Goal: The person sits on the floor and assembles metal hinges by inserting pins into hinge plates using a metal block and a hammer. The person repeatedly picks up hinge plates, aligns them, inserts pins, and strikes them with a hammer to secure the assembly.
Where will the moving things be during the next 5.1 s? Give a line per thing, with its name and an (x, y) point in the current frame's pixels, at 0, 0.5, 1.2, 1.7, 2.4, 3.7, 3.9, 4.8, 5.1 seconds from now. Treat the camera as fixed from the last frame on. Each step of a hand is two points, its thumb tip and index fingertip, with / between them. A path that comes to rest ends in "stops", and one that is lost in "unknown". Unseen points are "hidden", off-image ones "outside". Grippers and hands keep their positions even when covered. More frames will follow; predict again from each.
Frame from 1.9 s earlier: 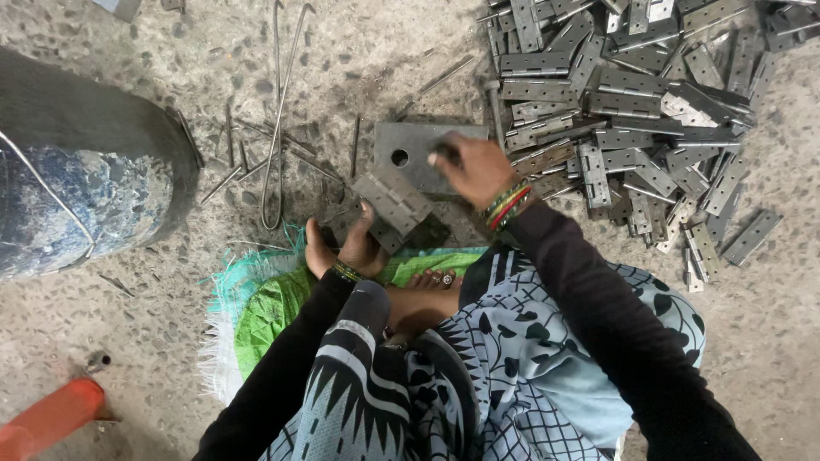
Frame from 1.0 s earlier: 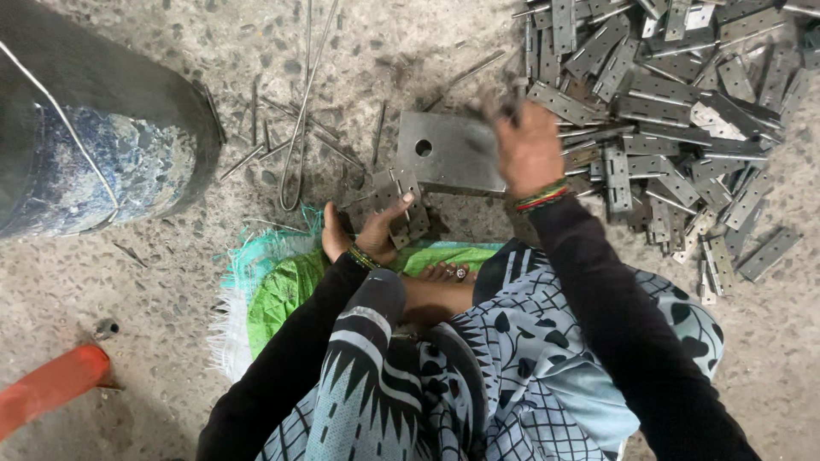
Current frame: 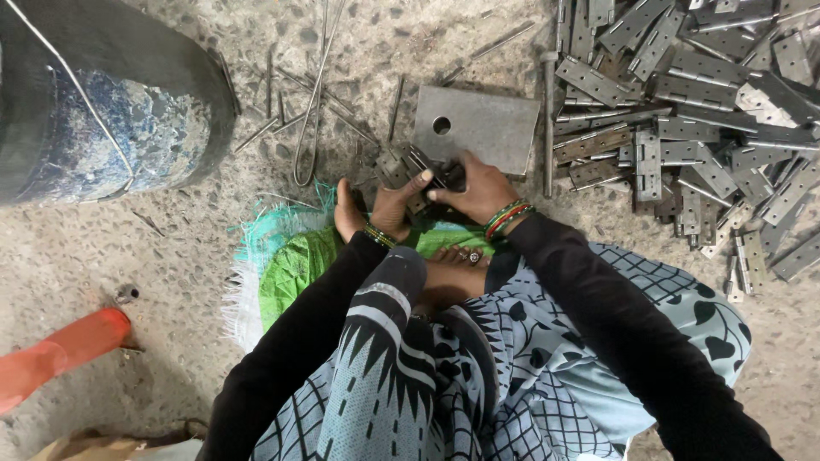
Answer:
stack of steel hinges: (401, 173) (407, 179) (417, 186) (418, 186) (423, 182) stops
steel hinge: (592, 81) (592, 81) (589, 84) (585, 52) (487, 125) hidden hidden hidden hidden
dark steel hinge: (782, 97) (782, 97) (782, 97) (782, 97) (782, 97) (801, 104) (707, 68) (715, 110) (758, 23)
right hand: (432, 196)/(455, 165) (458, 170)/(466, 165) (583, 97)/(611, 71) (593, 57)/(577, 64) (477, 135)/(499, 146) (783, 133)/(796, 126) (688, 87)/(733, 75) (706, 122)/(735, 108) (711, 41)/(734, 20)

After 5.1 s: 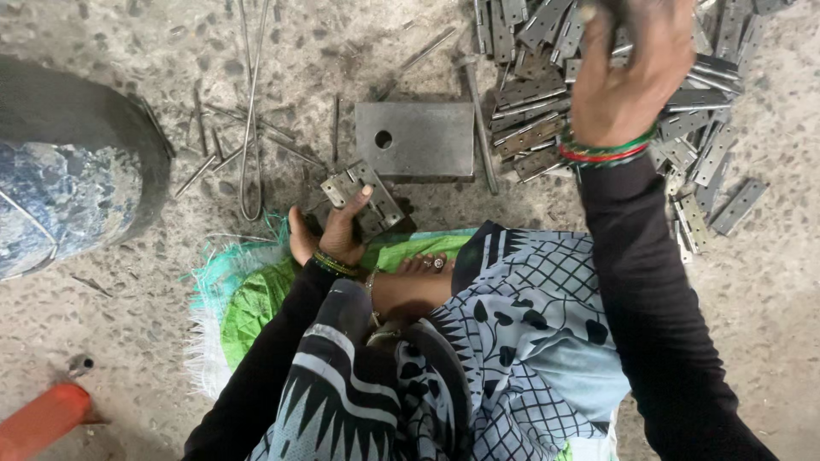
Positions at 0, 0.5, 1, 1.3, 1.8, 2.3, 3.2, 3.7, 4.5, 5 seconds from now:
long steel bolt used as a hammer: (480, 125) (480, 125) (480, 125) (480, 125) (480, 125) (470, 113) (382, 153) (364, 152) (486, 69) (487, 116)
stack of steel hinges: (363, 199) (366, 198) (369, 198) (370, 198) (360, 200) (402, 140) (400, 146) (396, 150) (297, 126) hidden
dark steel hinge: (615, 19) (432, 130) (437, 130) (445, 119) (356, 195) hidden hidden hidden hidden hidden
left hand: (361, 193)/(370, 184) (369, 188)/(376, 184) (370, 190)/(376, 189) (369, 191)/(374, 184) (366, 193)/(373, 182) (428, 162)/(409, 114) (424, 171)/(413, 131) (421, 171)/(410, 135) (302, 128)/(304, 116) outside
right hand: (595, 30)/(608, 10) (451, 153)/(443, 109) (446, 143)/(456, 122) (453, 119)/(466, 96) (414, 173)/(427, 152) (478, 143)/(493, 133) (423, 188)/(437, 190) (420, 200)/(428, 189) (503, 122)/(506, 120) (513, 111)/(515, 86)

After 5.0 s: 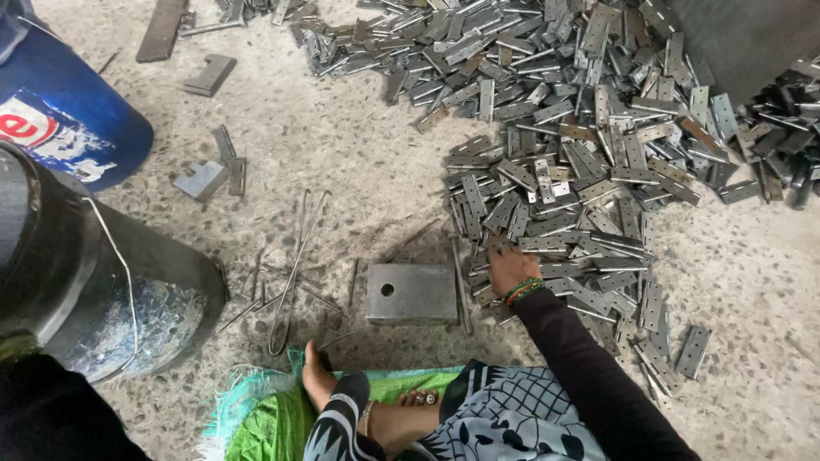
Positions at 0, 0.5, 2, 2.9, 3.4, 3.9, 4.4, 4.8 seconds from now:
stack of steel hinges: hidden hidden (513, 234) (389, 346) (390, 339) (386, 343) (392, 341) (393, 342)
steel hinge: hidden hidden hidden (478, 223) (422, 291) (409, 312) hidden hidden
steel hinge: hidden hidden hidden hidden (507, 254) (507, 254) (508, 257) (480, 235)
left hand: (135, 205)/(92, 181) (405, 294)/(405, 273) (411, 335)/(419, 326) (387, 325)/(401, 326) (389, 323)/(395, 324) (385, 327)/(380, 329) (384, 326)/(393, 328) (388, 326)/(392, 330)
right hand: (494, 273)/(494, 257) (522, 259)/(517, 243) (519, 224)/(521, 218) (486, 242)/(497, 233) (430, 303)/(442, 304) (422, 313)/(425, 309) (506, 271)/(504, 247) (486, 236)/(487, 234)

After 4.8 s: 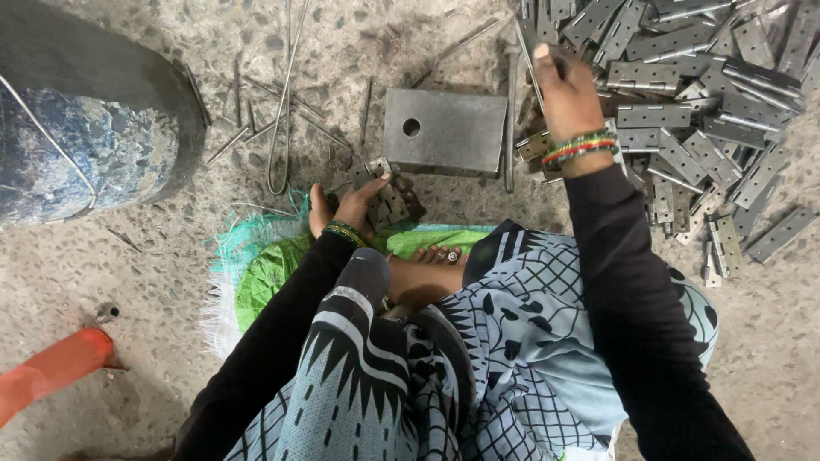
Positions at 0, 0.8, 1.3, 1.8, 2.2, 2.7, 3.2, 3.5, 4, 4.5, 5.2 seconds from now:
stack of steel hinges: (387, 195) (389, 193) (378, 192) (387, 194) (389, 195) (387, 194) (375, 189) (379, 183) (384, 184) (389, 189) (377, 181)
steel hinge: (532, 54) (440, 144) hidden hidden hidden hidden hidden hidden hidden hidden hidden
shiny steel hinge: (612, 151) (612, 151) (612, 151) (600, 120) (531, 67) (472, 122) (401, 170) hidden hidden hidden hidden
rusty brown hinge: (555, 133) (555, 133) (555, 133) (555, 133) (555, 133) (555, 133) (555, 133) (555, 133) (550, 129) (526, 66) (386, 178)
left hand: (380, 176)/(386, 178) (382, 173)/(384, 172) (378, 179)/(381, 179) (338, 168)/(386, 169) (384, 167)/(398, 170) (383, 167)/(404, 174) (379, 171)/(381, 170) (367, 169)/(383, 168) (381, 173)/(384, 171) (391, 177)/(394, 176) (379, 176)/(382, 173)
right hand: (540, 56)/(539, 49) (451, 140)/(463, 146) (487, 142)/(502, 133) (602, 112)/(625, 109) (517, 107)/(538, 66) (480, 116)/(487, 119) (416, 167)/(419, 159) (390, 228)/(391, 199) (565, 134)/(559, 112) (538, 85)/(534, 74) (477, 181)/(466, 162)

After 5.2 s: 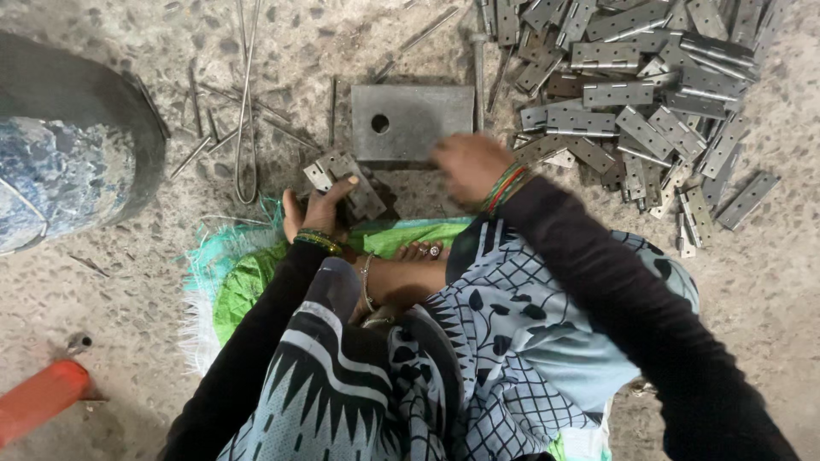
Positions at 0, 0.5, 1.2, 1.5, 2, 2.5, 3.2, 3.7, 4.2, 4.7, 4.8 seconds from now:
dark brown hinge: hidden (501, 128) (478, 74) (427, 122) (432, 123) (345, 183) hidden hidden hidden hidden hidden
steel hinge: hidden hidden hidden hidden hidden hidden (543, 76) (434, 115) (439, 103) (469, 53) (464, 54)
right hand: (445, 178)/(433, 159) (508, 145)/(498, 108) (477, 89)/(473, 50) (450, 143)/(443, 102) (449, 122)/(453, 117) (418, 169)/(417, 149) (544, 70)/(554, 45) (438, 138)/(436, 91) (452, 126)/(463, 93) (472, 84)/(479, 61) (471, 87)/(465, 59)

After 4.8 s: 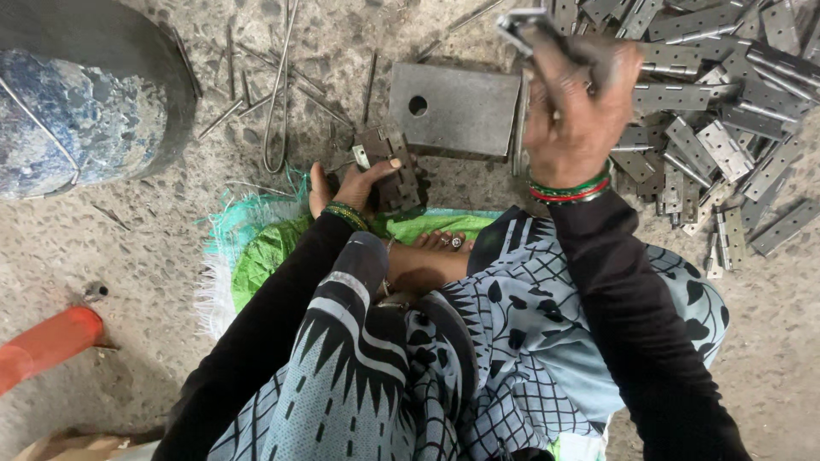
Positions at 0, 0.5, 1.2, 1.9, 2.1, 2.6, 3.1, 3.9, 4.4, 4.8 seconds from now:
long steel bolt used as a hammer: (519, 128) (519, 128) (519, 128) (519, 128) (519, 128) (529, 58) (460, 94) (444, 108) (528, 75) (530, 88)
stack of steel hinges: (388, 172) (391, 168) (383, 163) (381, 158) (406, 134) (456, 113) (451, 121) (444, 118) (434, 91) (227, 27)
steel hinge: (532, 36) (477, 99) (400, 154) hidden hidden hidden hidden hidden hidden hidden
left hand: (391, 164)/(393, 160) (394, 165)/(391, 161) (388, 164)/(389, 158) (381, 161)/(381, 153) (408, 148)/(397, 127) (473, 137)/(474, 96) (469, 135)/(468, 91) (465, 131)/(469, 96) (444, 116)/(436, 100) (234, 46)/(229, 28)
right hand: (532, 72)/(533, 41) (496, 105)/(517, 71) (424, 162)/(429, 157) (417, 191)/(418, 164) (508, 148)/(535, 124) (550, 79)/(548, 102) (494, 146)/(499, 158) (473, 154)/(483, 152) (537, 109)/(546, 126) (535, 131)/(555, 127)

